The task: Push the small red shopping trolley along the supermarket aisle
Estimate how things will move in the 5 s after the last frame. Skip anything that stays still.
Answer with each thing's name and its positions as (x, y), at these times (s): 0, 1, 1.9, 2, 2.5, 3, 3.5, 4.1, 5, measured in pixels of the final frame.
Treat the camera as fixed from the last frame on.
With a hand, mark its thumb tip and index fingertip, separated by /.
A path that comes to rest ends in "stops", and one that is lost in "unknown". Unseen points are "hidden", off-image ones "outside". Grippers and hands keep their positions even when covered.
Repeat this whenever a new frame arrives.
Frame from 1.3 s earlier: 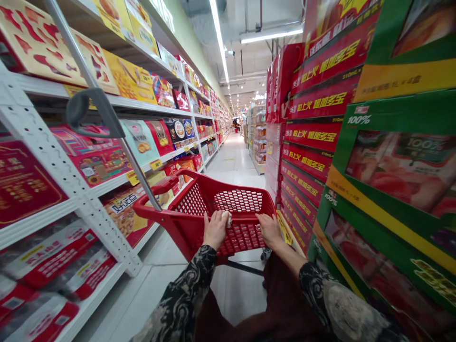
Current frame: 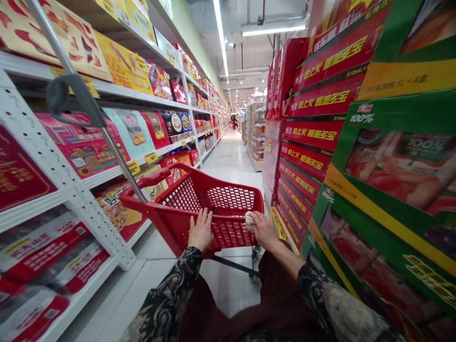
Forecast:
small red shopping trolley: (207, 212) (211, 211) (217, 209) (219, 211) (218, 209) (221, 210) (219, 211) stops
crumpled white wiping cloth: (249, 221) (241, 216) (256, 211) (263, 211) (253, 210) (242, 211) (225, 211) (219, 212) (183, 206)
left hand: (210, 231)/(211, 212) (218, 231)/(216, 210) (222, 228)/(219, 208) (212, 226)/(212, 207) (213, 227)/(214, 208) (214, 226)/(215, 208) (198, 223)/(199, 205) (168, 220)/(156, 203) (170, 221)/(169, 202)
right hand: (254, 224)/(248, 214) (245, 222)/(240, 212) (261, 216)/(256, 208) (268, 215)/(263, 207) (259, 215)/(253, 207) (247, 216)/(242, 208) (229, 216)/(224, 208) (224, 214)/(218, 207) (189, 211)/(182, 206)

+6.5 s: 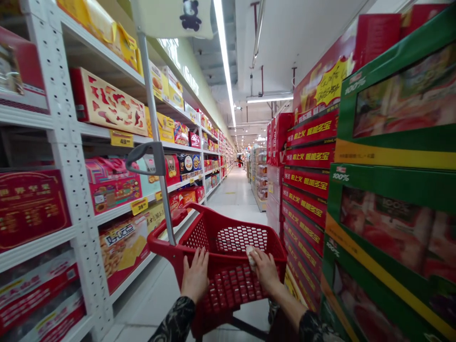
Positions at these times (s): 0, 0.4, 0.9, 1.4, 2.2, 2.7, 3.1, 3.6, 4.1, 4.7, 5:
small red shopping trolley: (224, 259) (223, 258) (226, 260) (223, 258) (217, 253) (215, 253) (218, 258) (213, 268) (215, 266) (214, 264) (216, 260)
crumpled white wiping cloth: (250, 256) (255, 254) (260, 254) (265, 253) (249, 252) (241, 255) (241, 251) (147, 184) (152, 224) (151, 213) (152, 236)
left hand: (203, 278)/(208, 253) (209, 278)/(215, 254) (212, 279)/(216, 253) (209, 275)/(211, 250) (204, 278)/(209, 257) (193, 267)/(189, 245) (174, 249)/(164, 229) (173, 256)/(168, 235) (167, 254)/(159, 235) (161, 255)/(154, 235) (155, 257)/(149, 235)
right hand: (259, 263)/(249, 252) (261, 268)/(253, 252) (269, 263)/(260, 251) (272, 256)/(265, 250) (254, 258)/(249, 251) (247, 259)/(240, 252) (247, 255)/(241, 251) (159, 190)/(145, 184) (159, 228)/(153, 226) (157, 220)/(151, 215) (159, 242)/(155, 239)

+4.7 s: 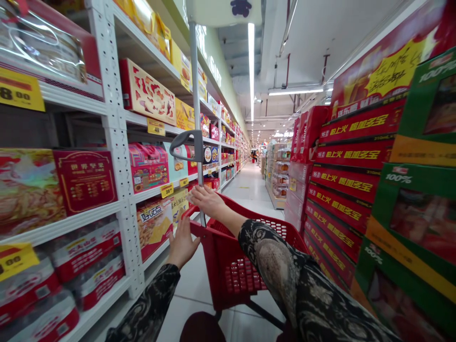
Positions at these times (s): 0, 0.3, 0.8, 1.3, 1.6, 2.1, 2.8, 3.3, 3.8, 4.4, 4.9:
crumpled white wiping cloth: (191, 196) (190, 217) (191, 207) (191, 179) (190, 188) (189, 181) (201, 217) (200, 183) (203, 210) (206, 241) (213, 242)
left hand: (197, 235)/(190, 216) (192, 235)/(186, 216) (192, 234)/(186, 215) (197, 232)/(190, 212) (198, 233)/(192, 213) (201, 232)/(194, 213) (203, 222)/(200, 208) (201, 185)/(197, 181) unknown
right hand: (196, 202)/(190, 198) (196, 223)/(192, 220) (195, 215)/(190, 210) (200, 186)/(190, 179) (197, 194)/(190, 189) (197, 189)/(189, 183) (200, 215)/(197, 213) (248, 233)/(243, 226) (256, 250)/(250, 243) (255, 259)/(249, 256) (256, 260)/(251, 258)

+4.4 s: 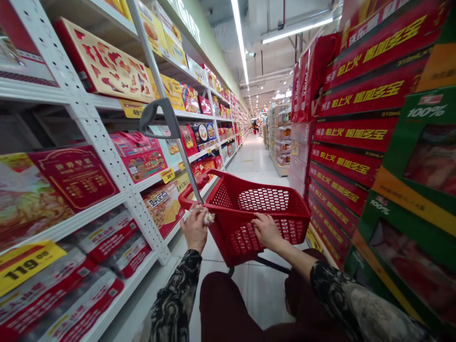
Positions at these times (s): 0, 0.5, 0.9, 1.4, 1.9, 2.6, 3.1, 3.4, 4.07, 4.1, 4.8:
crumpled white wiping cloth: (207, 218) (214, 217) (225, 237) (224, 228) (200, 223) (208, 228) (223, 221) (232, 233) (240, 214) (241, 215) (262, 223)
left hand: (204, 223)/(207, 214) (208, 225)/(213, 215) (219, 241)/(226, 233) (224, 232)/(223, 220) (203, 244)/(198, 229) (209, 243)/(202, 225) (219, 242)/(213, 221) unknown
right hand: (257, 227)/(251, 225) (258, 227)/(252, 226) (256, 234)/(249, 228) (229, 229)/(221, 218) (205, 230)/(197, 228) (214, 236)/(209, 233) (228, 225)/(225, 223) (238, 237)/(236, 235) (246, 224)/(240, 219) (248, 226)/(242, 221) (267, 235)/(260, 228)

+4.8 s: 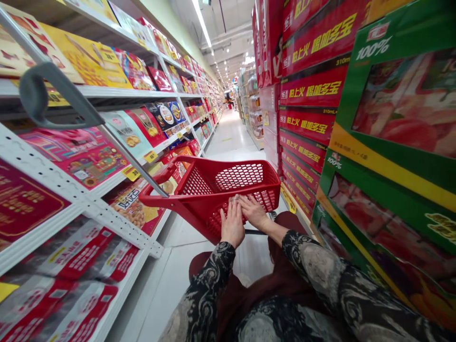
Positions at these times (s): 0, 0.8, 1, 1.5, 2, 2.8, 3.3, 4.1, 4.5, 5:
crumpled white wiping cloth: (236, 200) (262, 204) (258, 194) (242, 206) (233, 195) (221, 199) (206, 200) (193, 206) (177, 212) (189, 223)
left hand: (240, 224)/(240, 204) (259, 220)/(259, 200) (249, 218)/(249, 199) (236, 219)/(235, 202) (227, 217)/(225, 201) (213, 222)/(211, 205) (204, 221)/(201, 203) (190, 227)/(184, 209) (185, 229)/(176, 212) (182, 231)/(168, 215)
right hand: (242, 210)/(235, 206) (265, 209)/(259, 207) (262, 201)/(255, 196) (245, 208)/(238, 205) (234, 206)/(229, 203) (223, 207)/(219, 205) (210, 209)/(205, 207) (198, 214)/(192, 213) (184, 220)/(179, 219) (191, 230)/(189, 229)

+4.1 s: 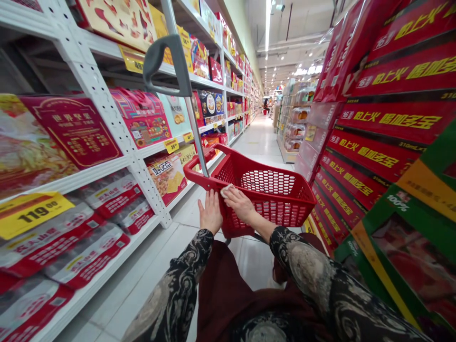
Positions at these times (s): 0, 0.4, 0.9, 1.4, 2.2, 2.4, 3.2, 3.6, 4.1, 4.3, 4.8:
small red shopping trolley: (250, 192) (249, 191) (252, 191) (251, 190) (250, 191) (251, 191) (257, 194) (259, 196) (266, 191) (269, 191) (272, 188)
crumpled white wiping cloth: (226, 192) (212, 192) (216, 206) (228, 184) (290, 192) (294, 190) (254, 187) (227, 98) (243, 169) (258, 187) (250, 189)
left hand: (217, 210)/(216, 192) (212, 210)/(208, 192) (208, 211)/(201, 192) (220, 204)/(219, 185) (224, 194)/(225, 179) (229, 198)/(229, 181) (231, 186)/(230, 177) (238, 190)/(238, 175) (238, 191)/(237, 175) (240, 187)/(240, 180) (245, 187)/(245, 182)
right hand: (228, 201)/(222, 198) (216, 201)/(211, 199) (217, 213)/(214, 212) (229, 195)/(225, 192) (296, 199)/(287, 190) (298, 194)/(290, 186) (259, 190)/(250, 184) (238, 123)/(223, 111) (250, 182)/(239, 176) (265, 191)/(252, 182) (256, 197)/(248, 187)

